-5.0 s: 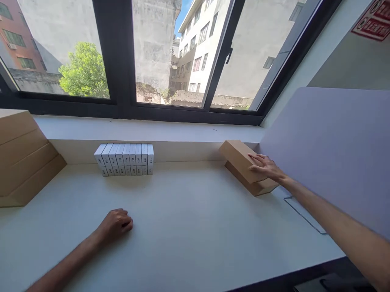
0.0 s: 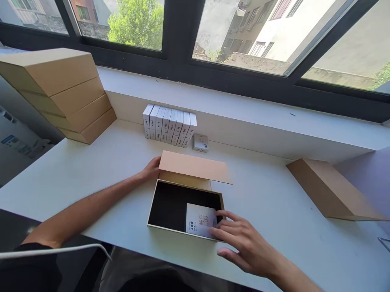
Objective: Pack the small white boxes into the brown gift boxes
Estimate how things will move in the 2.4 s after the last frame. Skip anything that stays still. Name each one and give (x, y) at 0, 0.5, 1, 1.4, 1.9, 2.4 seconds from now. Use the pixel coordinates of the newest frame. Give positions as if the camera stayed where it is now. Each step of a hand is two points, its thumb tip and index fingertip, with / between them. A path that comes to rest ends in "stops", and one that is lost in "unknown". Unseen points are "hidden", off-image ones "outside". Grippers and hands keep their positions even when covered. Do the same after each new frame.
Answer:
small white box: (201, 143) (201, 143) (201, 144) (225, 169) (241, 190) (204, 232)
right hand: (212, 252)/(199, 226) (219, 194)/(207, 183) (198, 151)/(199, 143) (222, 180)/(219, 167) (240, 198)/(238, 179) (210, 256)/(201, 229)

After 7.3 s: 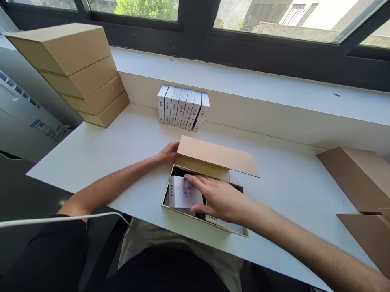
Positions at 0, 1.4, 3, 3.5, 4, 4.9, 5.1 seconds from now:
brown gift box: hidden (201, 188) (212, 206) (119, 123) (108, 109) stops
brown gift box: (358, 178) (358, 178) (358, 178) (358, 178) (358, 178) outside (324, 183)
small white box: (185, 192) (177, 195) hidden hidden hidden hidden hidden
right hand: (190, 205)/(186, 181) (202, 197)/(195, 201) (272, 186)/(259, 189) unknown

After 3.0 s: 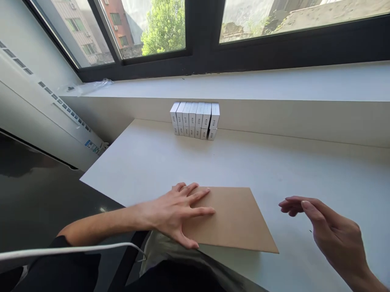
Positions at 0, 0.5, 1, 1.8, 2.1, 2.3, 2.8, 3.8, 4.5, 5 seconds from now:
brown gift box: (222, 219) (140, 140) (132, 129) stops
brown gift box: outside outside outside outside (371, 198) (227, 194) (212, 198) (247, 201) (210, 184) (209, 192)
small white box: (214, 116) (214, 116) (214, 116) (214, 116) (214, 116) (214, 116) (214, 116) (214, 116) (218, 116) (259, 134)
left hand: (194, 252)/(216, 212) (138, 146)/(136, 135) (134, 122)/(132, 117) unknown

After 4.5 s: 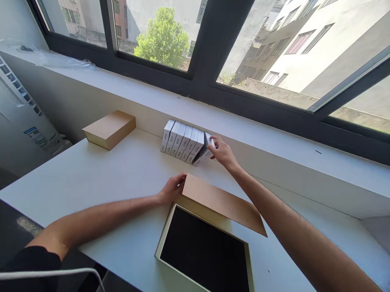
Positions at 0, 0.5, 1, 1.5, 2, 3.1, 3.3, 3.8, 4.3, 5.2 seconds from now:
brown gift box: (208, 235) (205, 244) (203, 236) (206, 245) (205, 244) (204, 247) (203, 247) (202, 244) (207, 247) (204, 243)
small white box: (208, 144) (261, 189) (186, 251) (175, 251) (175, 251) (175, 251) hidden hidden hidden hidden
small white box: (199, 158) (199, 158) (199, 158) (199, 158) (199, 157) (232, 267) (180, 259) (173, 249) (178, 254) (178, 254)
small white box: (199, 141) (199, 141) (199, 141) (199, 141) (199, 141) (199, 141) (199, 141) (199, 141) (199, 143) (221, 272)
left hand: (190, 185)/(191, 182) (188, 186)/(190, 180) (183, 185)/(187, 179) stops
right hand: (206, 145)/(208, 137) (271, 179)/(264, 169) (206, 286)/(191, 268) (202, 232)/(190, 221) (196, 162)/(202, 149) (212, 248)/(216, 240) (173, 260)/(166, 241) (181, 258)/(177, 228) (196, 143)/(203, 133) outside

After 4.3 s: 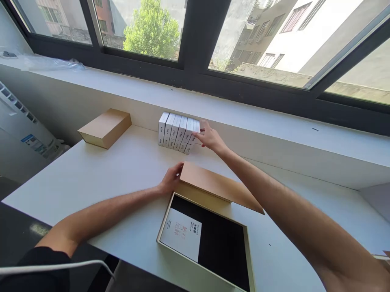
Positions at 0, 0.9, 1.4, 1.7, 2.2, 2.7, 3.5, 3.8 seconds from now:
brown gift box: (208, 227) (203, 221) (203, 218) (206, 229) (209, 227) (205, 229) (201, 216) (202, 216)
small white box: (195, 132) (224, 249) (218, 255) (222, 257) (222, 257) (222, 257) hidden hidden
small white box: (189, 148) (189, 148) (189, 148) (189, 148) (193, 145) (253, 163) (216, 255) (219, 255)
right hand: (192, 132)/(199, 122) (254, 280)/(239, 266) (204, 269)/(199, 252) (236, 205)/(226, 206) (192, 147)/(195, 139) (266, 172)/(264, 157) (208, 264)/(200, 250) (209, 264)/(206, 257)

